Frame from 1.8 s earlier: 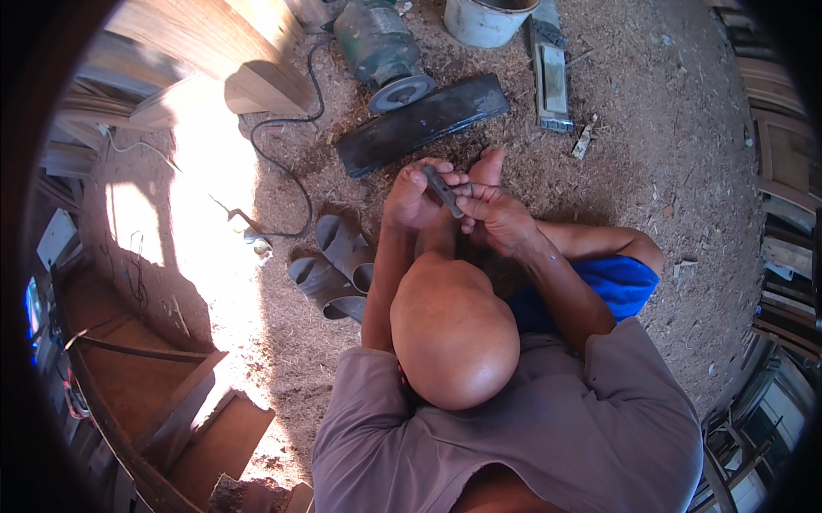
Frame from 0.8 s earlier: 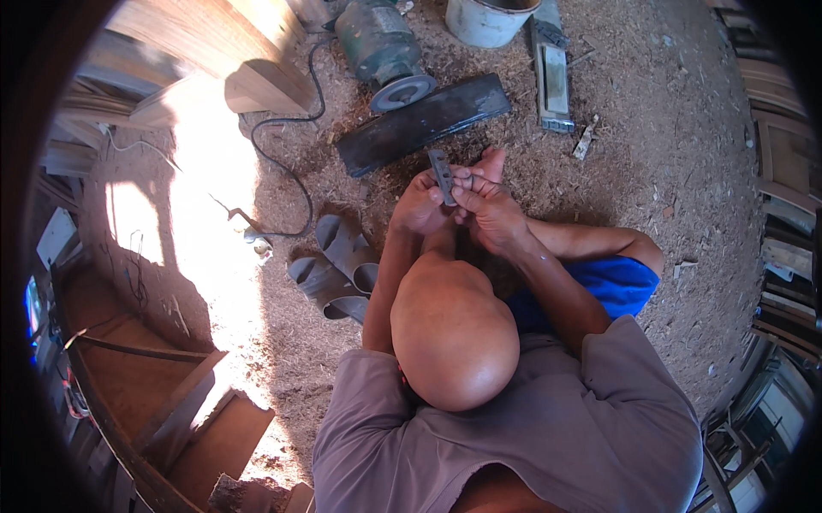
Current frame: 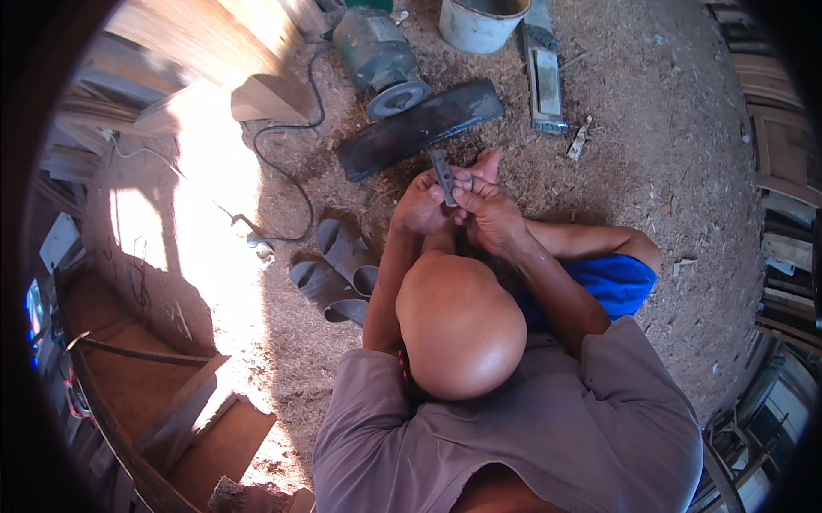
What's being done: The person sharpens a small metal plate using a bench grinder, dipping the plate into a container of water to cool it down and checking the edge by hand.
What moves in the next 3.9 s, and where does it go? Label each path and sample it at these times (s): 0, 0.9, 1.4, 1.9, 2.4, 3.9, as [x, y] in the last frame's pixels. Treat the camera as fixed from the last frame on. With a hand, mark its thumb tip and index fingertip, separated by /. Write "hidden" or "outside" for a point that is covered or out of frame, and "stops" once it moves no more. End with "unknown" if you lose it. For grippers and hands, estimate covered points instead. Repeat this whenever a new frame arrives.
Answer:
small slotted metal plate (planer blade): [443, 177] [473, 160] [498, 155] [495, 156] [457, 143] [404, 122]
left hand: [437, 188]/[464, 176] [459, 149]/[466, 144] [489, 146]/[487, 148] [489, 146]/[487, 149] [434, 152]/[434, 151] [388, 129]/[388, 132]
right hand: [455, 191]/[448, 181] [494, 175]/[490, 170] [508, 175]/[509, 170] [506, 170]/[505, 169] [480, 141]/[480, 139] [420, 119]/[425, 117]

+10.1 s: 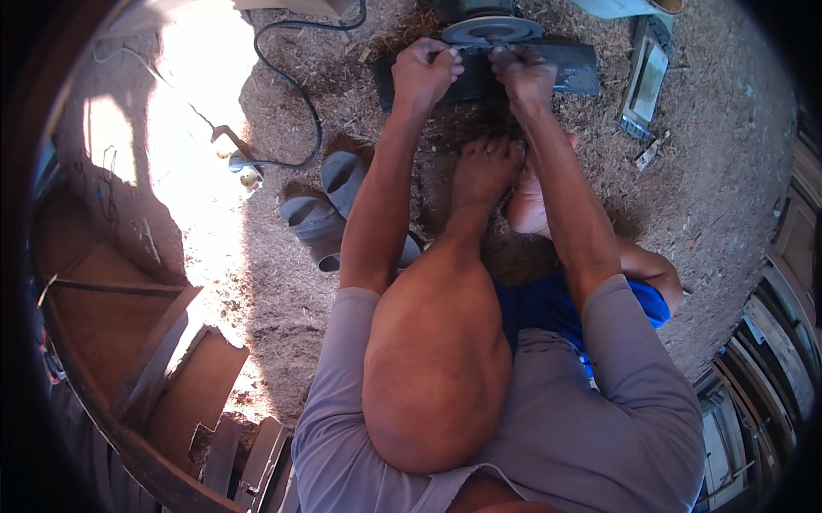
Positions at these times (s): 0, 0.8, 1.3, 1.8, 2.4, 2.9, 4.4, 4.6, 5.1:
small slotted metal plate (planer blade): [477, 47] [481, 48] [471, 47] [466, 47] [465, 89] [609, 139] [750, 302] [750, 301] [746, 291]
left hand: [452, 51]/[449, 51] [458, 50]/[456, 49] [448, 51]/[448, 51] [441, 51]/[442, 51] [440, 79]/[440, 72] [606, 95]/[612, 88] [756, 273]/[754, 270] [754, 273]/[752, 269] [763, 279]/[768, 277]
right hand: [496, 50]/[499, 50] [501, 50]/[505, 50] [494, 52]/[498, 52] [484, 54]/[493, 52] [512, 105]/[500, 97] [631, 170]/[616, 158] [756, 328]/[745, 334] [756, 326]/[745, 333] [741, 303]/[738, 296]

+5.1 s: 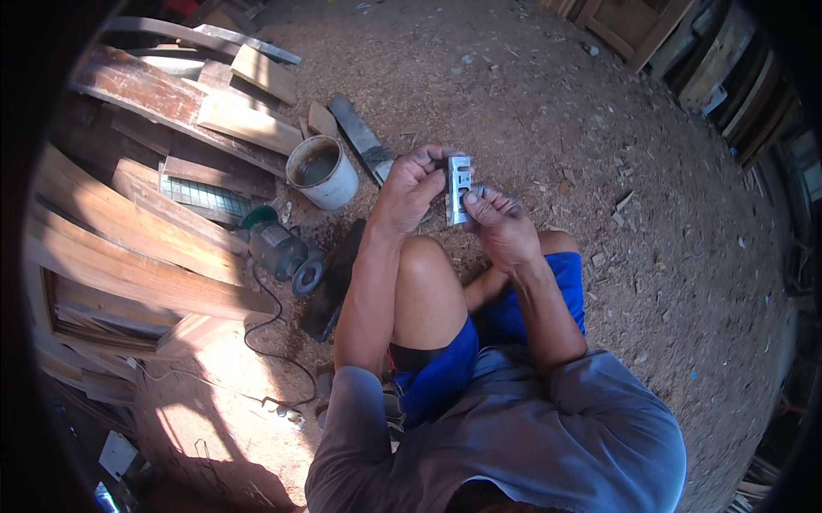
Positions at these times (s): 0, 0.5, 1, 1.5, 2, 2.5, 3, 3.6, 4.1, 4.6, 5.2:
small slotted metal plate (planer blade): [459, 189] [453, 188] [445, 194] [442, 199] [444, 194] [442, 186] [489, 165] [480, 165] [481, 169] [428, 180] hidden
left hand: [449, 169]/[457, 156] [427, 171]/[459, 160] [426, 180]/[451, 170] [420, 178]/[446, 171] [421, 180]/[455, 166] [435, 195]/[465, 178] [464, 191]/[457, 175] [452, 176]/[451, 170] [459, 195]/[455, 190] [247, 256]/[247, 250] [268, 282]/[281, 284]
right hand: [469, 195]/[463, 199] [468, 193]/[461, 192] [459, 198]/[451, 195] [458, 202]/[447, 191] [460, 198]/[451, 194] [458, 188]/[453, 184] [485, 173]/[486, 170] [509, 165]/[500, 172] [499, 168]/[489, 170] [426, 166]/[422, 169] [293, 210]/[305, 217]

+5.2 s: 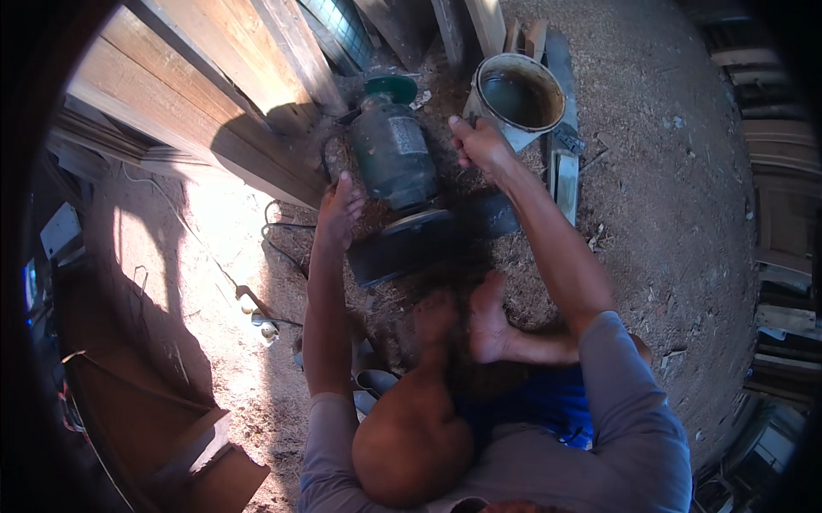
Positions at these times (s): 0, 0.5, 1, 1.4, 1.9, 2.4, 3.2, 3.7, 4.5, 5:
small slotted metal plate (planer blade): hidden hidden hidden [508, 87] [496, 108] [476, 145] [438, 269] [425, 288] [437, 290] [442, 286]
left hand: [346, 173]/[355, 177] [372, 141]/[389, 151] [359, 162]/[364, 165] [299, 238]/[311, 227] [303, 252]/[314, 241] [305, 269]/[310, 254] [416, 279]/[414, 259] [409, 275]/[411, 271] [427, 288]/[433, 271] [429, 280]/[435, 272]
right hand: [453, 116]/[457, 133] [410, 117]/[423, 128] [430, 102]/[452, 113] [507, 93]/[510, 89] [512, 107]/[513, 102] [478, 138]/[479, 135] [441, 257]/[448, 243] [438, 295]/[436, 292] [451, 293]/[448, 299] [454, 284]/[450, 292]

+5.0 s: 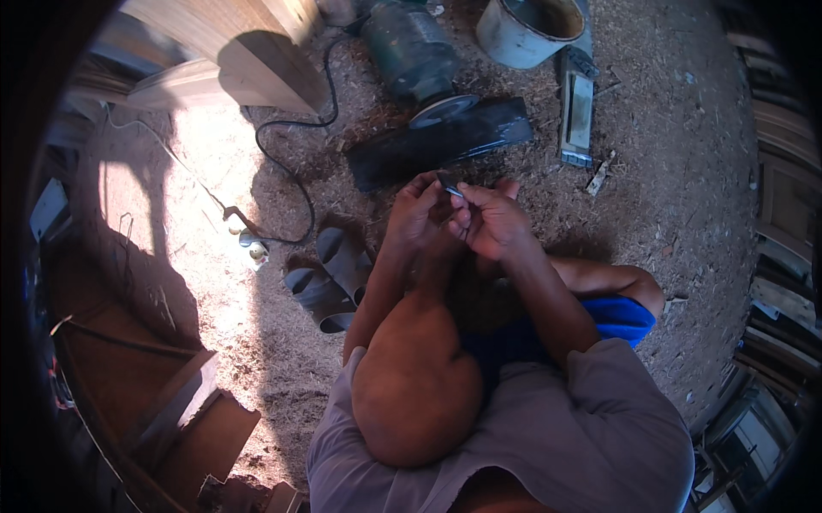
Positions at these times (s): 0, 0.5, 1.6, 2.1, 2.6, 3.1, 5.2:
small slotted metal plate (planer blade): [451, 187] [446, 190] [438, 130] [437, 130] [437, 130] [432, 129] [428, 129]
left hand: [436, 182]/[442, 175] [428, 180]/[429, 172] [419, 141]/[417, 144] [419, 139]/[417, 142] [420, 135]/[420, 137] [414, 136]/[414, 137] [410, 135]/[412, 137]
right hand: [466, 184]/[461, 192] [466, 186]/[459, 191] [453, 132]/[459, 131] [452, 128]/[456, 125] [451, 124]/[454, 125] [448, 127]/[452, 126] [444, 127]/[451, 126]

